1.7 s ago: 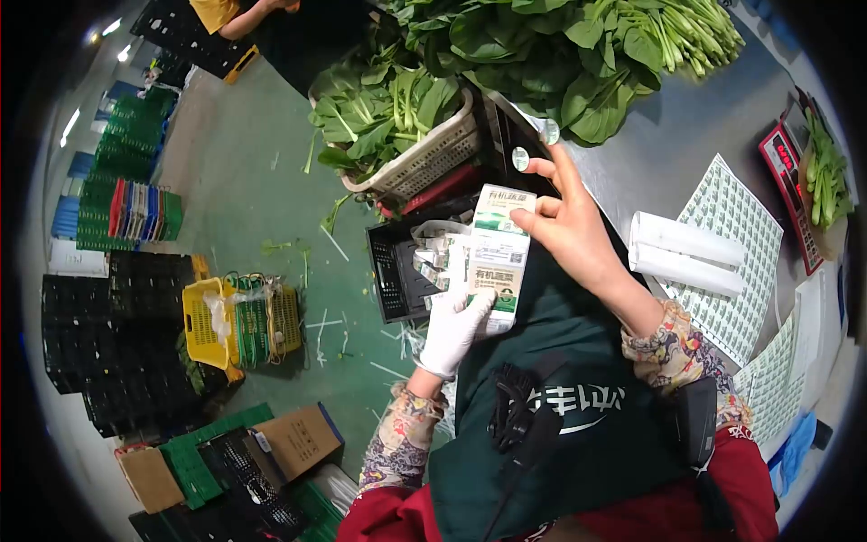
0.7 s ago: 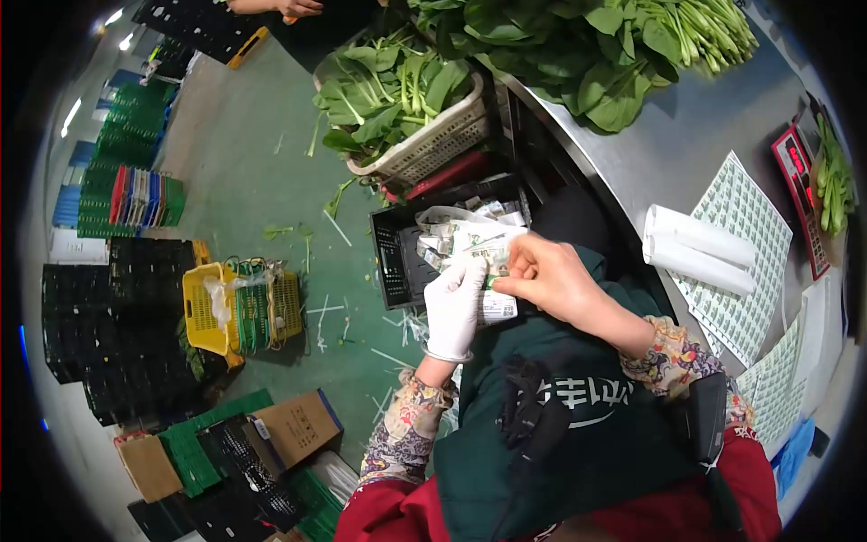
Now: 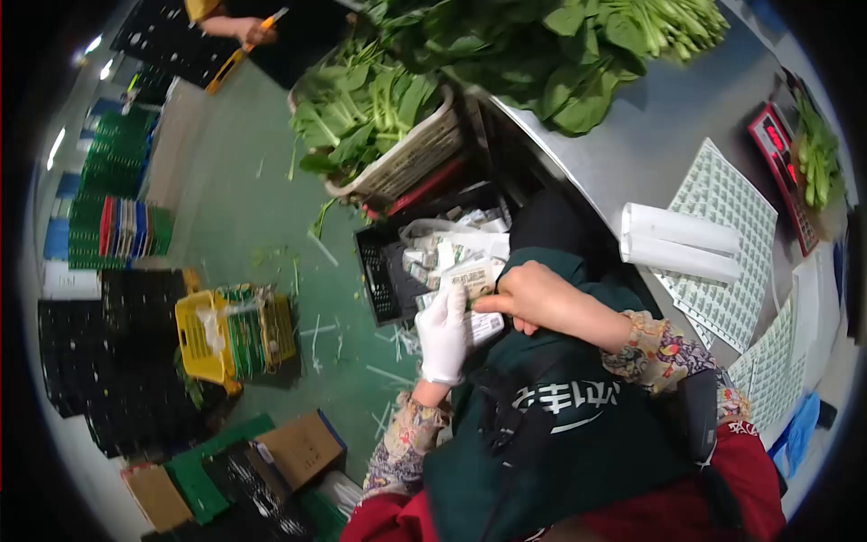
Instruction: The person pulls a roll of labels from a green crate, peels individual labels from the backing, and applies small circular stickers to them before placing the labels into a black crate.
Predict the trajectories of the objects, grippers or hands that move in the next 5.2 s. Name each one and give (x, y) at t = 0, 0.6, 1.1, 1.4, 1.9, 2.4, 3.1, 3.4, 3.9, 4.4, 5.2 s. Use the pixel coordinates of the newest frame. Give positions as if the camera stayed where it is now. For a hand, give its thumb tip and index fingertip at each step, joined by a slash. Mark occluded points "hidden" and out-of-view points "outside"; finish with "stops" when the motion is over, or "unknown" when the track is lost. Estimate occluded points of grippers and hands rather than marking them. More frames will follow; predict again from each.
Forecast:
long strip of printed labels: (474, 287) (481, 252) (541, 301) (522, 298) (456, 279) (514, 304) (543, 281) (532, 269) (449, 302) stops
nearly empty white sticker sheet: (680, 244) (683, 241) (636, 294) (620, 288) (618, 313) (621, 289) (810, 333) (818, 303) stops
left hand: (455, 286)/(464, 285) (444, 263)/(423, 251) (561, 247)/(557, 211) (520, 228)/(520, 222) (541, 247)/(542, 252) (534, 252)/(541, 246) (522, 202)/(528, 189) (485, 189)/(496, 171) (407, 295)/(396, 274) (436, 291)/(446, 291) (438, 292)/(445, 283)
right hand: (479, 304)/(510, 317) (695, 222)/(693, 213) (639, 238)/(621, 253) (635, 270)/(630, 263) (552, 239)/(556, 209) (646, 184)/(636, 143) unknown

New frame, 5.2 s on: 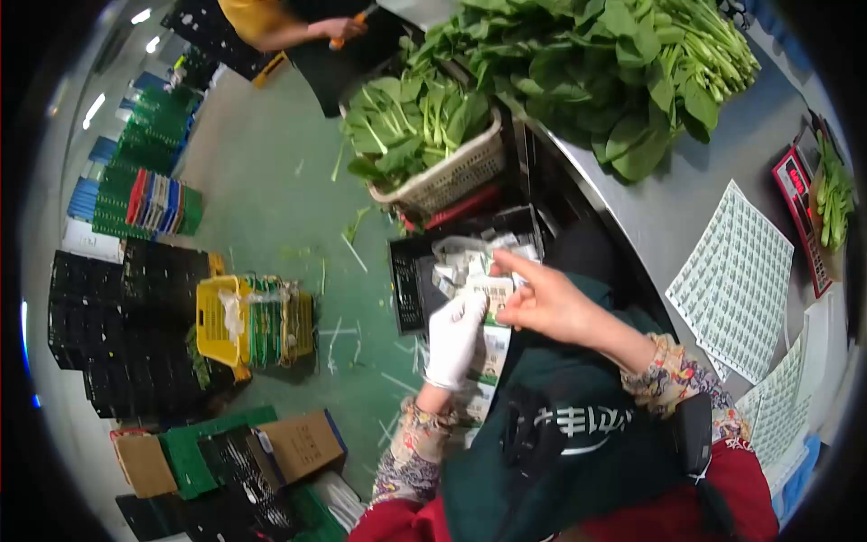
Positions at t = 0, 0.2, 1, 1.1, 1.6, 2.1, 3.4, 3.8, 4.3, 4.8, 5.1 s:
long strip of printed labels: (492, 312) (498, 301) (517, 288) (516, 289) (499, 201) (478, 303) (483, 315) (483, 296) (487, 303) (483, 304) (508, 290)
left hand: (480, 299)/(486, 292) (491, 297)/(497, 298) (457, 444)/(459, 432) (446, 436)/(447, 428) (368, 179)/(364, 150) (393, 446)/(391, 446) (470, 314)/(475, 315) (480, 324)/(485, 313) (473, 312)/(484, 305) (461, 307)/(483, 303) (470, 307)/(483, 308)
right hand: (503, 317)/(494, 254) (505, 318)/(499, 250) (557, 212)/(569, 174) (554, 218)/(564, 181) (543, 227)/(560, 186) (522, 236)/(536, 195) (490, 324)/(484, 258) (503, 264)/(518, 208) (494, 308)/(506, 251) (491, 309)/(499, 318) (513, 311)/(534, 312)

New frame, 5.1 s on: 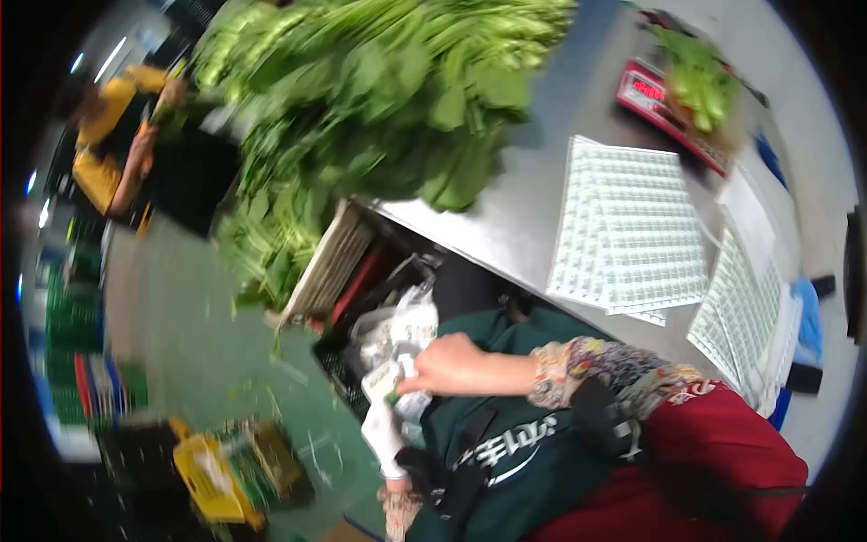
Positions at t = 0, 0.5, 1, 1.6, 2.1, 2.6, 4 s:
long strip of printed labels: (400, 369) (414, 352) (475, 328) (520, 279) (491, 297) (487, 296) hidden
full sheet of round stickers: (643, 228) (636, 231) (642, 233) (590, 234) (601, 240) (585, 247) (584, 266)
left hand: (377, 398)/(390, 392) (385, 369)/(377, 376) (470, 264)/(458, 252) (505, 220)/(473, 173) (479, 205)/(465, 177) (481, 212)/(475, 199) (500, 215)/(499, 214)
right hand: (409, 388)/(432, 376) (615, 154)/(617, 147) (618, 151)/(616, 149) (764, 372)/(735, 388) (627, 149)/(611, 110) (637, 171)/(621, 150) (626, 186)/(624, 191)

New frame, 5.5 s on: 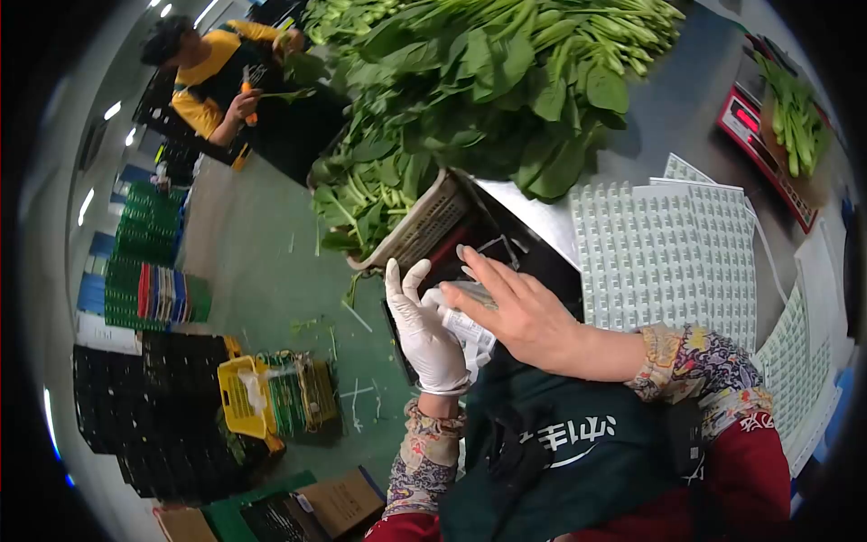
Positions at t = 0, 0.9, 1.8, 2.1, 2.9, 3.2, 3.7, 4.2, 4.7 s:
long strip of printed labels: (467, 332) (448, 326) (448, 348) (443, 338) (450, 333) (454, 345) (470, 328) (531, 289) (490, 283)
full sheet of round stickers: (650, 271) (650, 271) (650, 271) (650, 271) (650, 271) (650, 271) (654, 278) (655, 284) (646, 305)
left hand: (396, 295)/(393, 264) (441, 344)/(449, 335) (431, 338)/(448, 329) (435, 339)/(445, 327) (448, 348)/(461, 340) (438, 343)/(453, 342) (456, 329)/(452, 340) (537, 247)/(530, 222) (565, 232)/(569, 230)
right hand: (496, 309)/(456, 280) (444, 304)/(441, 234) (451, 349)/(441, 304) (450, 336)/(448, 273) (452, 304)/(461, 281) (452, 348)/(467, 359) (577, 198)/(578, 182) (580, 218)/(589, 209) (622, 176)/(609, 132)

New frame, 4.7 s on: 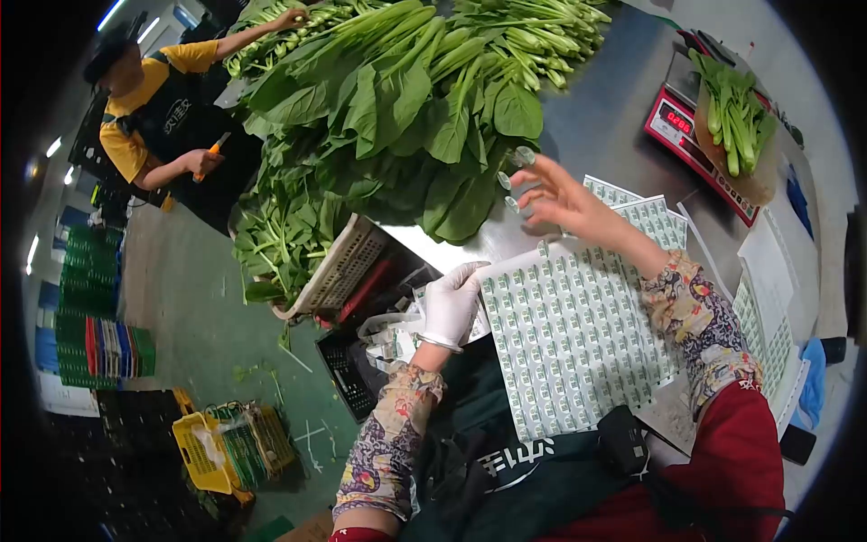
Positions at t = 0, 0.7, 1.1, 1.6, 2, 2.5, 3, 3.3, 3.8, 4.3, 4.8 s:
long strip of printed labels: (406, 336) (406, 344) (377, 381) (385, 393) (380, 382) (385, 363) (384, 364) (384, 380) (389, 367) (387, 374) (397, 370)
left hand: (480, 274)/(484, 270) (332, 330)/(342, 301) (342, 420)/(358, 421) (342, 411)/(351, 399) (341, 394)/(354, 390) (356, 396)/(368, 385) (358, 400)/(369, 382) (351, 397)/(367, 393) (370, 401)/(383, 394) (364, 396)/(365, 380) (373, 379)/(366, 377)
right hand: (535, 213)/(519, 164) (435, 365)/(378, 338) (369, 345)/(345, 318) (349, 406)/(322, 333) (354, 403)/(340, 342) (350, 356)/(355, 317) (367, 385)/(373, 348) (367, 398)/(382, 404) (365, 346)/(366, 367) (363, 382)/(364, 355) (514, 258)/(519, 238)

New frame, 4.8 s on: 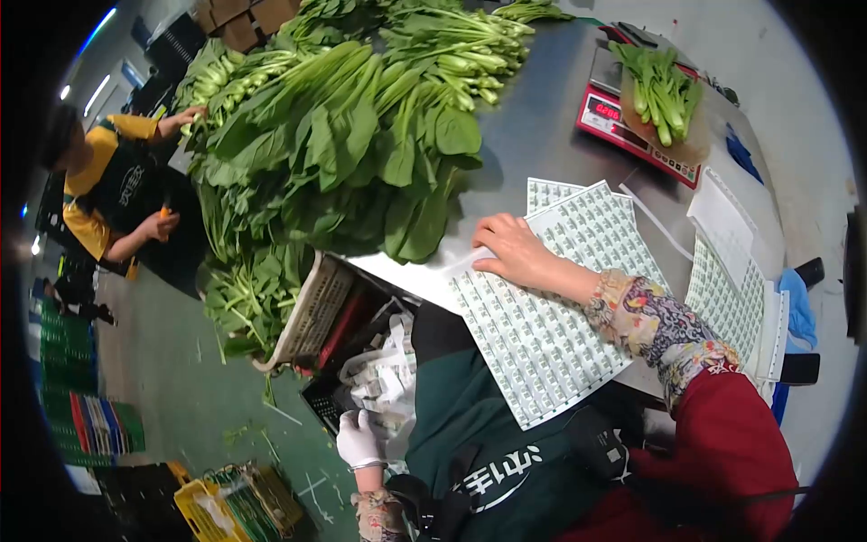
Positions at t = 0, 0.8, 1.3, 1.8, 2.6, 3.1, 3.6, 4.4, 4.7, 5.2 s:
long strip of printed labels: (386, 400) (413, 394) (413, 371) (399, 376) (377, 384) (377, 384) (382, 396) (391, 410) (389, 440) (381, 411)
full sheet of round stickers: (539, 325) (520, 306) (514, 316) (518, 328) (540, 319) (542, 319) (526, 327) stops
left hand: (365, 409)/(358, 409) (440, 292)/(403, 254) (429, 296)/(422, 279) (420, 305)/(421, 305) (457, 276)/(460, 284) (450, 270)/(444, 267) (303, 400)/(300, 370) (342, 455)/(345, 441) (345, 458)/(358, 450) (365, 445)/(368, 429)
right hand: (475, 264)/(476, 244) (553, 230)/(536, 197) (553, 249)/(534, 225) (555, 243)/(558, 246) (538, 245)/(542, 235) (564, 215)/(565, 215) (452, 400)/(410, 336) (360, 418)/(307, 412) (374, 418)/(340, 394) (355, 428)/(321, 371)

